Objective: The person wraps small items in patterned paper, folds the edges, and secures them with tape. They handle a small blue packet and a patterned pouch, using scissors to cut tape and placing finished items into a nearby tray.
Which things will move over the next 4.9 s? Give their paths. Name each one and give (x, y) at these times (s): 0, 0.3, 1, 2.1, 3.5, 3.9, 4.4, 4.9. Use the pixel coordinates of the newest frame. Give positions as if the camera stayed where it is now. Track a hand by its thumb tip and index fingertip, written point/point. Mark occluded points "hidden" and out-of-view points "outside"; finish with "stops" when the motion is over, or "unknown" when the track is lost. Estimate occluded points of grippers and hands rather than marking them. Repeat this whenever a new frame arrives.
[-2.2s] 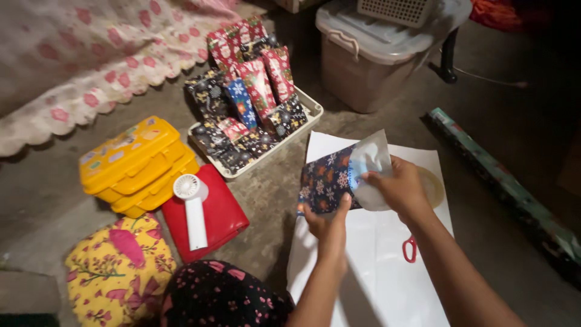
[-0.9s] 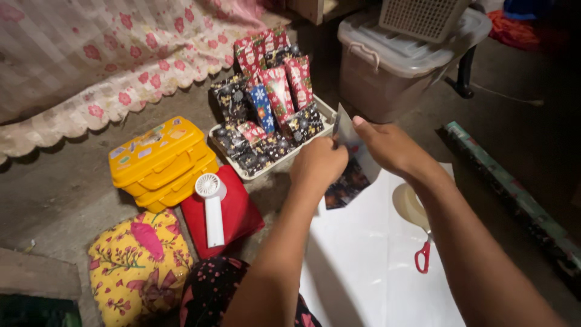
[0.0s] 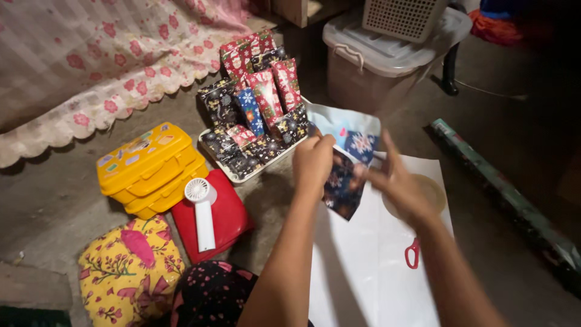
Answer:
blue snowflake wrapping paper pouch: (345, 179) (348, 163) (356, 175) (354, 207) (339, 223) (339, 220) (335, 218) (335, 192)
small light blue packet: (342, 127) (337, 111) (362, 124) (339, 174) hidden hidden (369, 253) (375, 196)
left hand: (332, 139)/(335, 150) (331, 124)/(337, 136) (356, 141)/(354, 154) (347, 184)/(342, 193) (312, 202)/(308, 205) (303, 198)/(307, 197) (307, 205)/(312, 203) (301, 194)/(311, 186)
right hand: (358, 172)/(384, 135) (347, 192)/(348, 184) (365, 182)/(365, 163) (366, 183)/(372, 183) (363, 260)/(358, 243) (364, 262)/(360, 250) (379, 230)/(401, 229) (386, 192)/(378, 185)

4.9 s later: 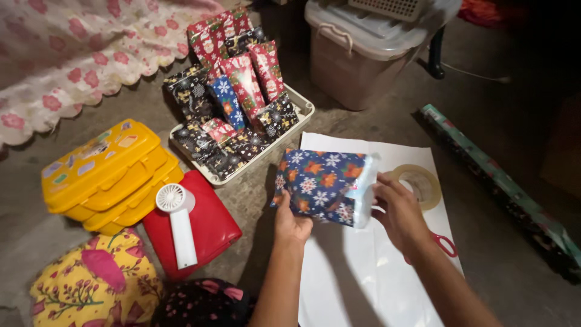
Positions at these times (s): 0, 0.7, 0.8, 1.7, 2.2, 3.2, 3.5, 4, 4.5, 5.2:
blue snowflake wrapping paper pouch: (320, 186) (315, 181) (319, 182) (352, 195) (392, 211) (425, 194) (385, 218) (347, 207) (342, 200) (321, 180)
small light blue packet: (365, 191) (343, 194) (347, 194) (356, 140) (408, 152) (408, 142) (381, 160) (352, 179) (355, 170) hidden
left hand: (284, 192)/(295, 182) (298, 184)/(314, 178) (305, 185)/(317, 180) (359, 154)/(344, 154) (409, 173)/(385, 174) (415, 168)/(395, 175) (373, 192)/(375, 203) (334, 209)/(326, 189) (328, 195)/(324, 186) (284, 170)/(284, 162)
right hand: (379, 188)/(369, 181) (333, 197)/(337, 193) (338, 196)/(338, 189) (377, 133)/(363, 146) (430, 151)/(420, 162) (434, 148)/(444, 146) (384, 184)/(382, 178) (375, 173)/(366, 164) (354, 214)/(356, 201) (358, 207)/(355, 195)

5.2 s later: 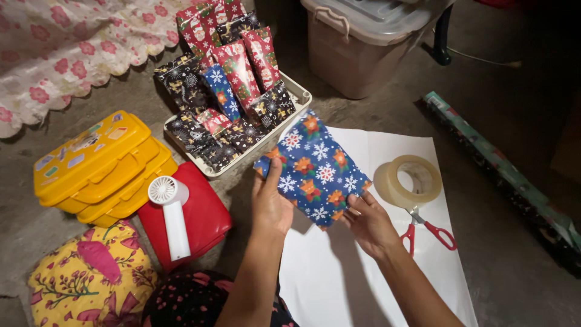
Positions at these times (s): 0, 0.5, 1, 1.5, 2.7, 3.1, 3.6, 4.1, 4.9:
blue snowflake wrapping paper pouch: (314, 171) (319, 179) (334, 198) (338, 207) (333, 195) (333, 191) (345, 191) stops
left hand: (275, 161)/(276, 153) (310, 179)/(300, 164) (323, 182)/(324, 177) (333, 196)/(336, 184) (318, 178)/(319, 176) (313, 176)/(311, 162) (333, 177)/(336, 167) (340, 181)/(339, 172) (350, 169)/(353, 154)
right hand: (352, 198)/(349, 186) (346, 201)/(350, 187) (359, 208)/(364, 188) (369, 195)/(372, 182) (371, 177)/(372, 173) (375, 174)/(381, 159) (374, 177)/(378, 168) (366, 179)/(367, 161) (368, 182)/(369, 171)

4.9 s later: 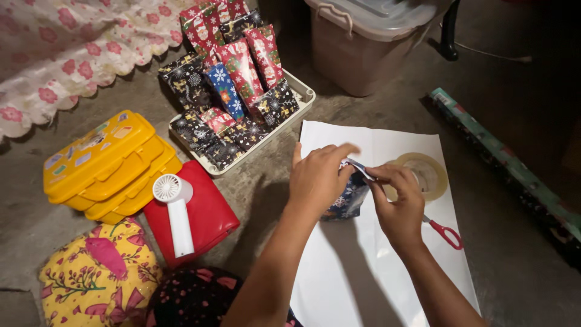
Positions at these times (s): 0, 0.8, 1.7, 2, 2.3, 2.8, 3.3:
left hand: (352, 169)/(355, 154) (357, 164)/(352, 156) (353, 181)/(351, 171) (354, 188)/(352, 185) (352, 172)/(359, 154) (353, 166)/(360, 161) (364, 177)/(363, 172)
right hand: (370, 182)/(371, 171) (378, 175)/(377, 166) (382, 169)/(381, 163) (376, 179)/(381, 171) (372, 186)/(374, 180) (372, 187)/(370, 179) (369, 183)/(370, 174)

